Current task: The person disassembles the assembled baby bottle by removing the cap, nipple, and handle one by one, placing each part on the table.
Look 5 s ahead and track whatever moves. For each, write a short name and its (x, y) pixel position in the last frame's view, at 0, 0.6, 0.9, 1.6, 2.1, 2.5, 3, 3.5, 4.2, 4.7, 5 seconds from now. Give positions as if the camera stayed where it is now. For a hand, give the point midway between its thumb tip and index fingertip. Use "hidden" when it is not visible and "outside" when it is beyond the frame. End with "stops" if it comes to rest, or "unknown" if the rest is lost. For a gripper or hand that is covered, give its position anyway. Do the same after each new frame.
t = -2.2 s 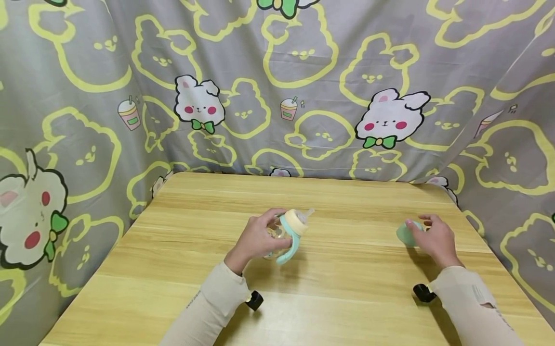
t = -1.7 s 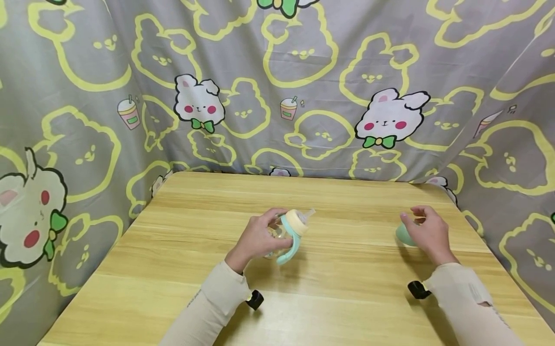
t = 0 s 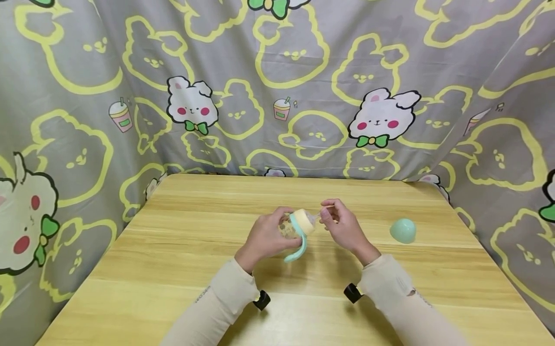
right hand: (322, 207) (309, 210) (306, 214) stops

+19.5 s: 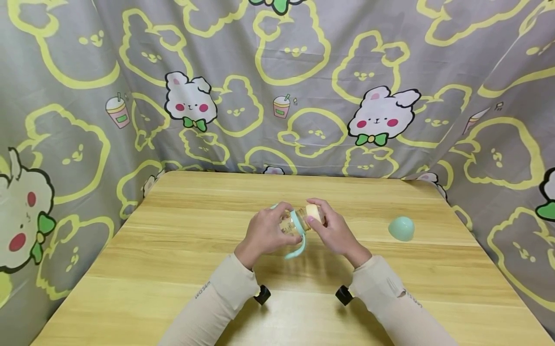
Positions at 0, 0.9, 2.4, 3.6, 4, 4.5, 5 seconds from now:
nipple with cream collar and straw: (314, 213) (317, 209) (324, 204) (328, 199) (329, 198) (331, 196) (333, 194)
right hand: (308, 209) (311, 206) (318, 202) (323, 196) (324, 195) (327, 192) (328, 191)

